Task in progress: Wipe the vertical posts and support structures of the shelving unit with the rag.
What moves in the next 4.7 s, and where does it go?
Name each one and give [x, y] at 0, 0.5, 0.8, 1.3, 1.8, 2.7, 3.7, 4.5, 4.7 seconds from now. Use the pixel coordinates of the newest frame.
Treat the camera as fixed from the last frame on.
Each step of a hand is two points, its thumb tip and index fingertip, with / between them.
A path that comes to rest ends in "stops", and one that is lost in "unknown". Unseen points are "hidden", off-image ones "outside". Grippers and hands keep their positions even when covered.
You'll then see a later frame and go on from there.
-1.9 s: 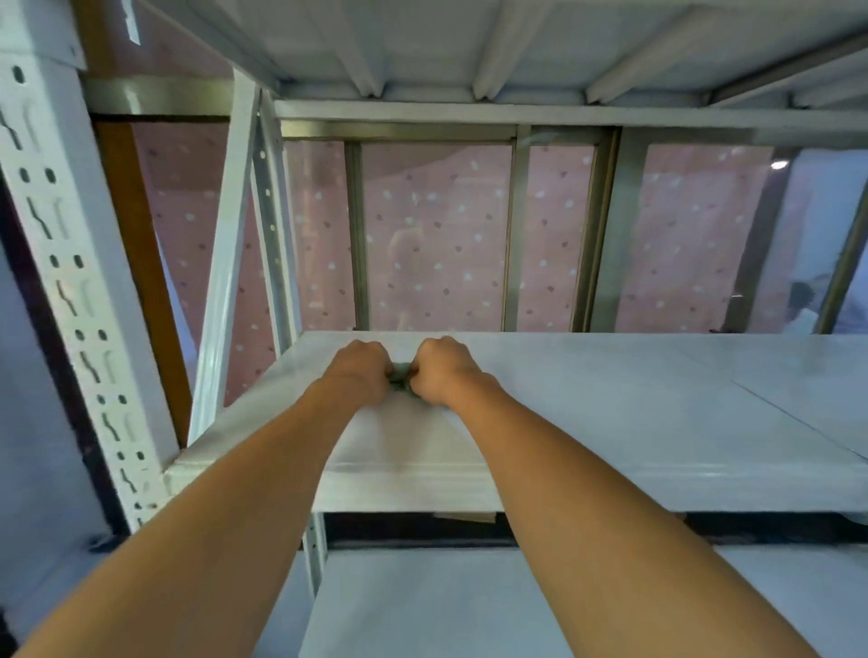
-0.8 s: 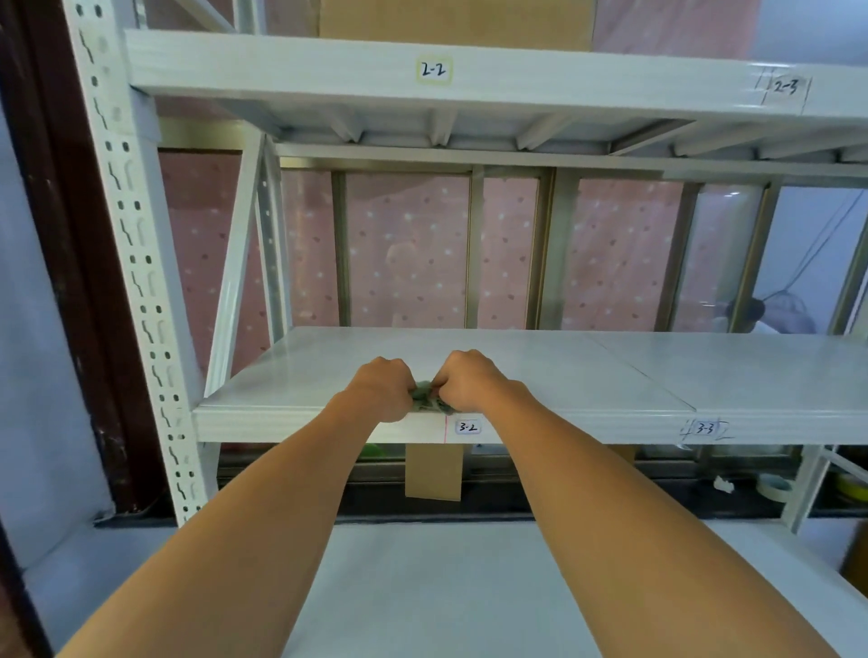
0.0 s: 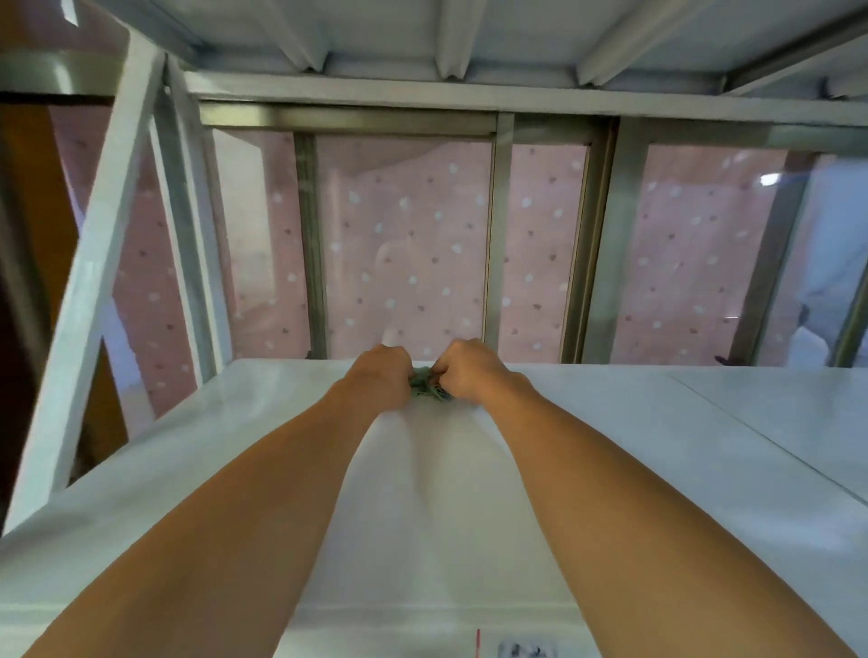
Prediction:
green rag: [426, 383] [460, 365] [476, 369] [498, 392] [545, 513] [674, 531] [554, 368] [613, 372] [642, 394]
left hand: [395, 383]/[403, 387] [433, 362]/[438, 367] [454, 368]/[459, 370] [478, 393]/[475, 397] [501, 521]/[501, 506] [623, 527]/[617, 503] [535, 364]/[525, 359] [602, 372]/[593, 370] [626, 392]/[613, 387]
right hand: [440, 380]/[434, 381] [479, 363]/[469, 366] [497, 368]/[491, 369] [522, 393]/[516, 384] [581, 524]/[571, 522] [722, 530]/[687, 525] [570, 364]/[562, 367] [627, 372]/[621, 369] [660, 396]/[651, 391]

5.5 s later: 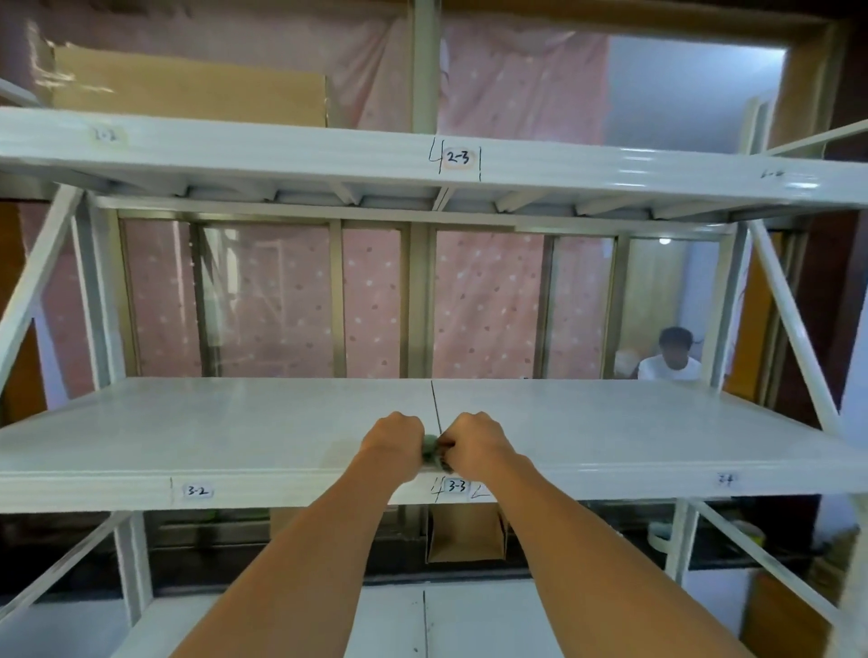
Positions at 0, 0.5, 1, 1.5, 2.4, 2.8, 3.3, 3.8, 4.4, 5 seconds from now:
green rag: [433, 450] [450, 430] [448, 388] [459, 376] [495, 411] [541, 438] [576, 441] [553, 406] [541, 380] [599, 392]
left hand: [405, 448]/[407, 449] [424, 430]/[429, 426] [432, 388]/[432, 389] [445, 373]/[443, 376] [479, 411]/[473, 408] [524, 443]/[517, 437] [558, 443]/[552, 437] [537, 406]/[532, 406] [530, 379]/[524, 378] [590, 390]/[583, 389]
right hand: [449, 447]/[446, 453] [464, 426]/[459, 431] [457, 387]/[455, 386] [468, 373]/[464, 376] [513, 413]/[507, 414] [561, 436]/[552, 439] [595, 436]/[580, 440] [570, 407]/[560, 410] [555, 378]/[547, 378] [613, 389]/[604, 388]

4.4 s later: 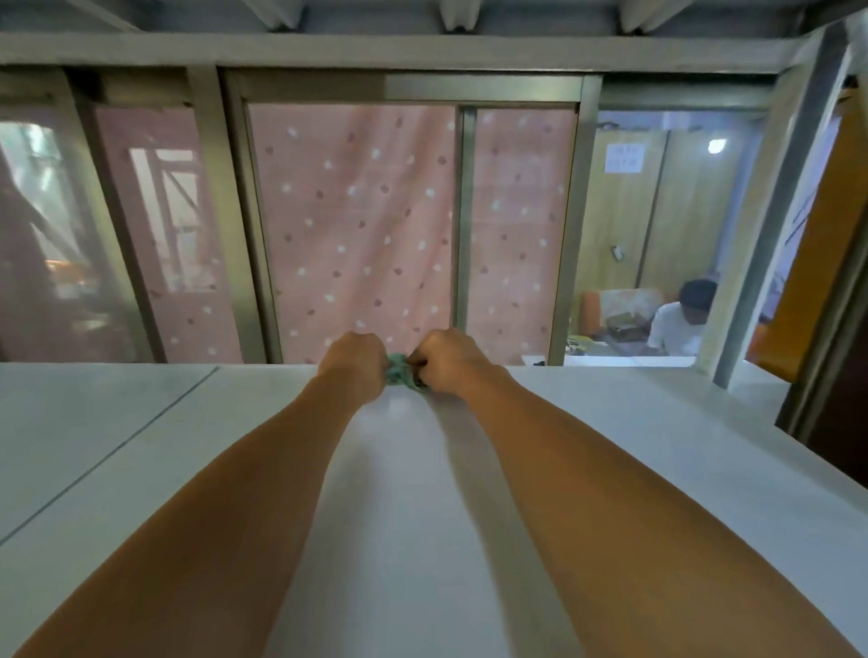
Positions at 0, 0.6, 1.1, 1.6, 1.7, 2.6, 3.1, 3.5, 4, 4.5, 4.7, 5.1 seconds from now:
green rag: [399, 370] [485, 399] [553, 550] outside outside [614, 420] [608, 370] [667, 371] [780, 456] outside outside outside
left hand: [378, 368]/[376, 365] [462, 399]/[459, 393] [511, 557]/[504, 533] outside/[591, 624] outside/[612, 629] [588, 419]/[579, 412] [590, 368]/[580, 366] [651, 375]/[641, 372] [766, 467]/[737, 452] outside outside outside
right hand: [418, 368]/[410, 367] [509, 396]/[501, 389] [598, 555]/[575, 539] outside/[679, 617] outside/[704, 625] [646, 417]/[617, 412] [624, 366]/[611, 363] [697, 352]/[677, 359] [832, 459]/[806, 448] outside outside outside

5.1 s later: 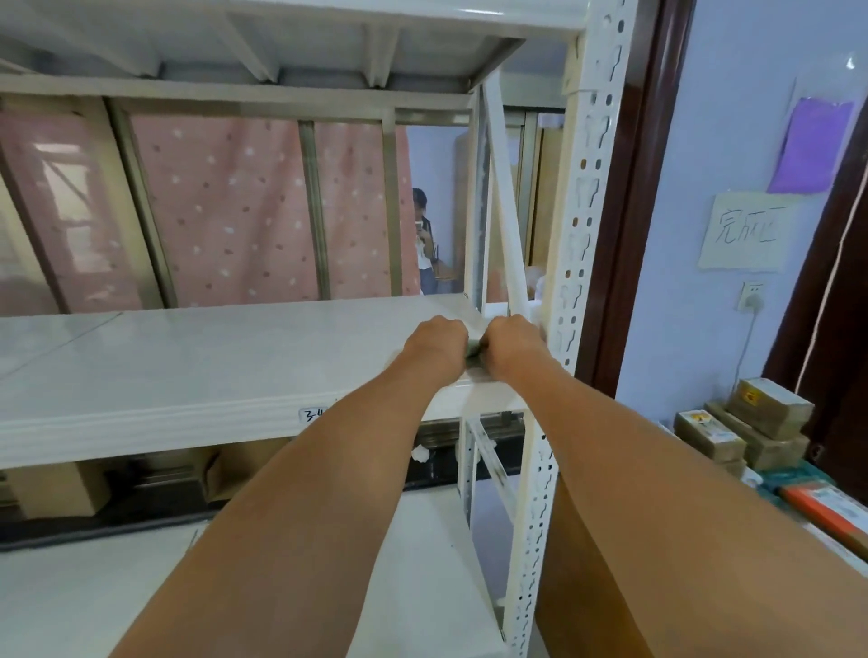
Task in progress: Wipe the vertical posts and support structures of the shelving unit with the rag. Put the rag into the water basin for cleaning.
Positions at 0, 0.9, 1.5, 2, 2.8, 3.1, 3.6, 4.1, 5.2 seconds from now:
green rag: [475, 347] [448, 289] [418, 294] [271, 324] outside outside outside outside [119, 562]
left hand: [450, 353]/[453, 350] [442, 280]/[444, 287] [403, 297]/[411, 297] [233, 314]/[256, 315] outside outside outside outside [94, 475]/[161, 447]
right hand: [491, 350]/[493, 348] [458, 282]/[457, 282] [439, 290]/[435, 288] [297, 308]/[288, 318] outside outside outside outside [117, 532]/[158, 485]

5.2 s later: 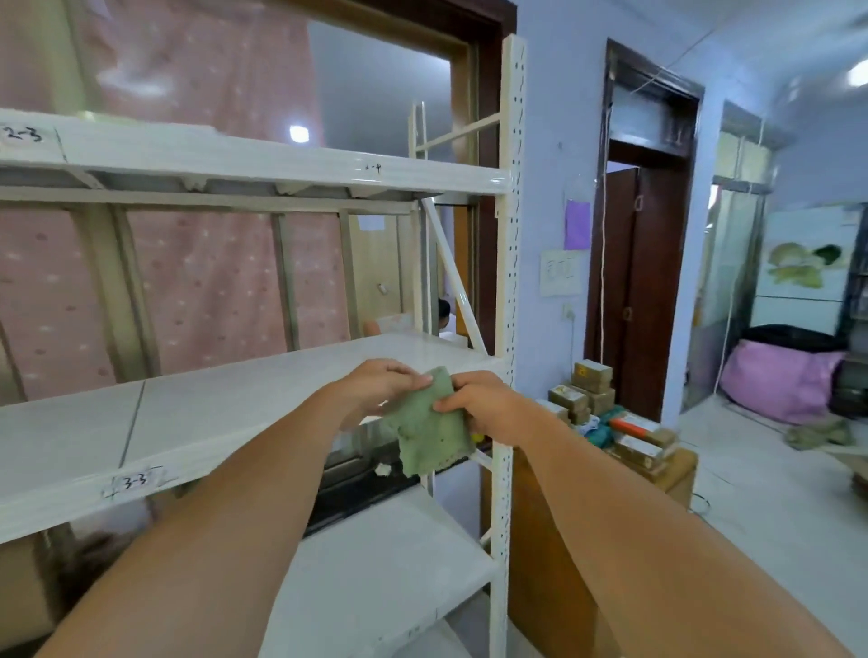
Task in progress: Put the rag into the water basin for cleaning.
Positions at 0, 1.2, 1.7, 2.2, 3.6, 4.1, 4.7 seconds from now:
green rag: [429, 425] [698, 511] [695, 629] outside outside outside outside
left hand: [434, 380]/[421, 382] [698, 495]/[700, 515] [688, 611]/[689, 618] outside outside outside outside
right hand: [430, 409]/[424, 397] [705, 500]/[700, 495] [705, 643]/[705, 649] outside outside outside outside

